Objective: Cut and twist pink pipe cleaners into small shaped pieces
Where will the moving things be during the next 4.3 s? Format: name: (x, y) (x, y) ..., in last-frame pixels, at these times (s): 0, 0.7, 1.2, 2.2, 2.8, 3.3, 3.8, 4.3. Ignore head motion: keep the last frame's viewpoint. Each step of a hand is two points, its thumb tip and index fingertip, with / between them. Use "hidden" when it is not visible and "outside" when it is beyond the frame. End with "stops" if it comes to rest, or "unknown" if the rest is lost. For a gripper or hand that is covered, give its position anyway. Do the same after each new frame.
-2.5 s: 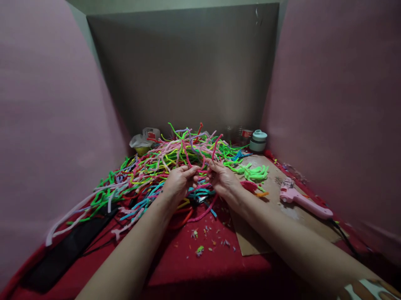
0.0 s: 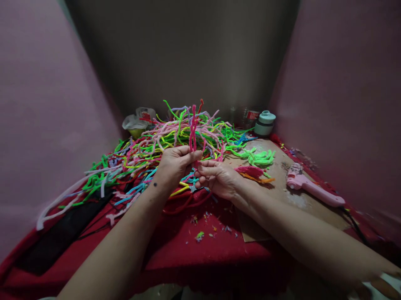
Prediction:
hot pink pipe cleaner: (194, 150) (192, 156) (194, 156) (202, 154) (200, 158) stops
left hand: (205, 154)/(195, 162) (200, 152)/(191, 161) (202, 153)/(194, 163) (199, 161)/(200, 161) (199, 171)/(193, 176) (197, 159)/(194, 157) (201, 167)/(195, 174) (198, 160)/(196, 164)
right hand: (197, 168)/(199, 166) (196, 167)/(196, 171) (199, 167)/(199, 170) (203, 166)/(205, 169) (200, 175)/(202, 180) (205, 164)/(202, 170) (205, 172)/(204, 180) (202, 165)/(203, 168)

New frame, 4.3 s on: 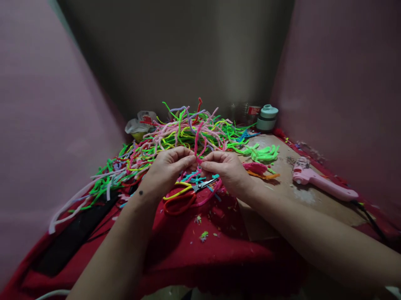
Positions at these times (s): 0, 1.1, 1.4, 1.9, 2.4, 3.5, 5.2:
hot pink pipe cleaner: (198, 158) (198, 164) (200, 164) (199, 164) (199, 163) (199, 166) (214, 161)
left hand: (198, 159)/(196, 163) (199, 164)/(196, 168) (199, 162)/(198, 165) (200, 165)/(194, 165) (201, 162)/(198, 164) (202, 158)/(196, 168) (215, 175)/(207, 183)
right hand: (201, 164)/(203, 166) (199, 166)/(198, 173) (199, 171)/(200, 173) (199, 167)/(200, 171) (198, 169)/(200, 172) (195, 176)/(200, 182) (209, 149)/(209, 157)

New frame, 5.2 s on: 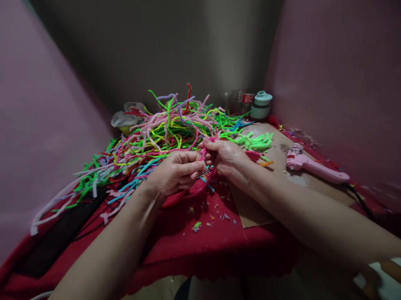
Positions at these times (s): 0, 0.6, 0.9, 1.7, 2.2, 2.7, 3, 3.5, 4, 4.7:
left hand: (205, 164)/(197, 173) (206, 161)/(212, 156) (200, 158)/(209, 157) (199, 156)/(200, 149) (194, 158)/(195, 150) (195, 161)/(194, 152) (197, 159)/(193, 152) (196, 153)/(194, 154) (195, 162)/(191, 166) (200, 160)/(202, 154)
right hand: (199, 138)/(199, 147) (202, 139)/(205, 143) (202, 148)/(204, 142) (199, 158)/(201, 152) (198, 162)/(195, 153) (198, 163)/(195, 157) (194, 154)/(197, 155) (197, 151)/(201, 150) (197, 156)/(200, 159) (199, 152)/(201, 153)

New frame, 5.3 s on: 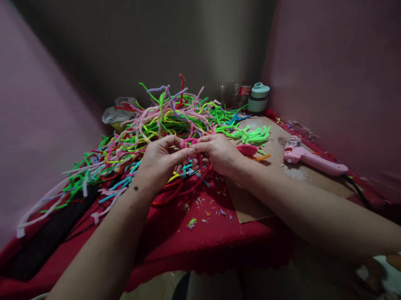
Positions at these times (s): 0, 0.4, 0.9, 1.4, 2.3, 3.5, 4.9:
left hand: (198, 152)/(188, 152) (198, 155)/(193, 155) (195, 154)/(192, 147) (197, 161)/(192, 153) (199, 159)/(196, 157) (187, 147)/(186, 148) (191, 149)/(192, 144)
right hand: (189, 149)/(191, 151) (188, 145)/(192, 147) (189, 144)/(191, 144) (189, 147)/(194, 147) (192, 146)/(197, 144) (186, 149)/(192, 150) (189, 143)/(196, 147)

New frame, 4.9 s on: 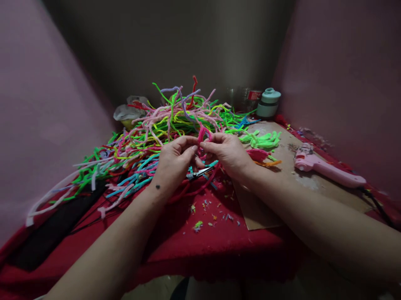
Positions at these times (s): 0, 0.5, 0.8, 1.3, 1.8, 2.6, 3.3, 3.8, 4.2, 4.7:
hot pink pipe cleaner: (203, 137) (204, 144) (204, 147) (203, 147) (195, 150) (194, 154) (195, 156) (199, 153) (196, 153) (195, 155)
left hand: (202, 149)/(203, 145) (205, 153)/(202, 155) (206, 158)/(201, 158) (205, 164)/(200, 161) (197, 145)/(193, 148) (196, 153)/(193, 157) (196, 152)/(188, 158) (201, 152)/(195, 154) (197, 145)/(194, 147) (197, 148)/(190, 156)
right hand: (200, 144)/(207, 148) (200, 141)/(205, 146) (200, 143)/(206, 149) (197, 144)/(206, 149) (192, 156)/(195, 158) (194, 163)/(197, 167) (191, 165)/(201, 165) (197, 161)/(202, 163) (194, 160)/(201, 163) (192, 163)/(199, 169)

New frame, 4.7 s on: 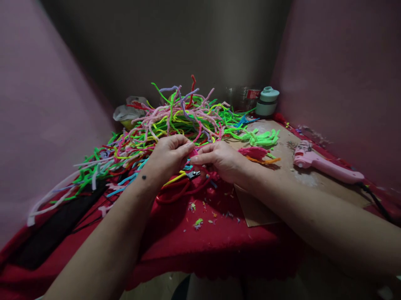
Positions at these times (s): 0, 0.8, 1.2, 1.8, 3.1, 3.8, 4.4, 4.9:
hot pink pipe cleaner: (194, 153) (206, 139) (209, 132) (212, 133) (200, 138) (193, 145) stops
left hand: (196, 146)/(189, 154) (199, 148)/(197, 152) (212, 151)/(209, 153) (208, 155)/(211, 158) (201, 142)/(197, 142) (199, 145)/(199, 147) stops
right hand: (191, 161)/(198, 166) (198, 143)/(209, 151) (202, 134)/(208, 140) (205, 135)/(212, 140) (195, 146)/(202, 151) (193, 157)/(198, 161) stops

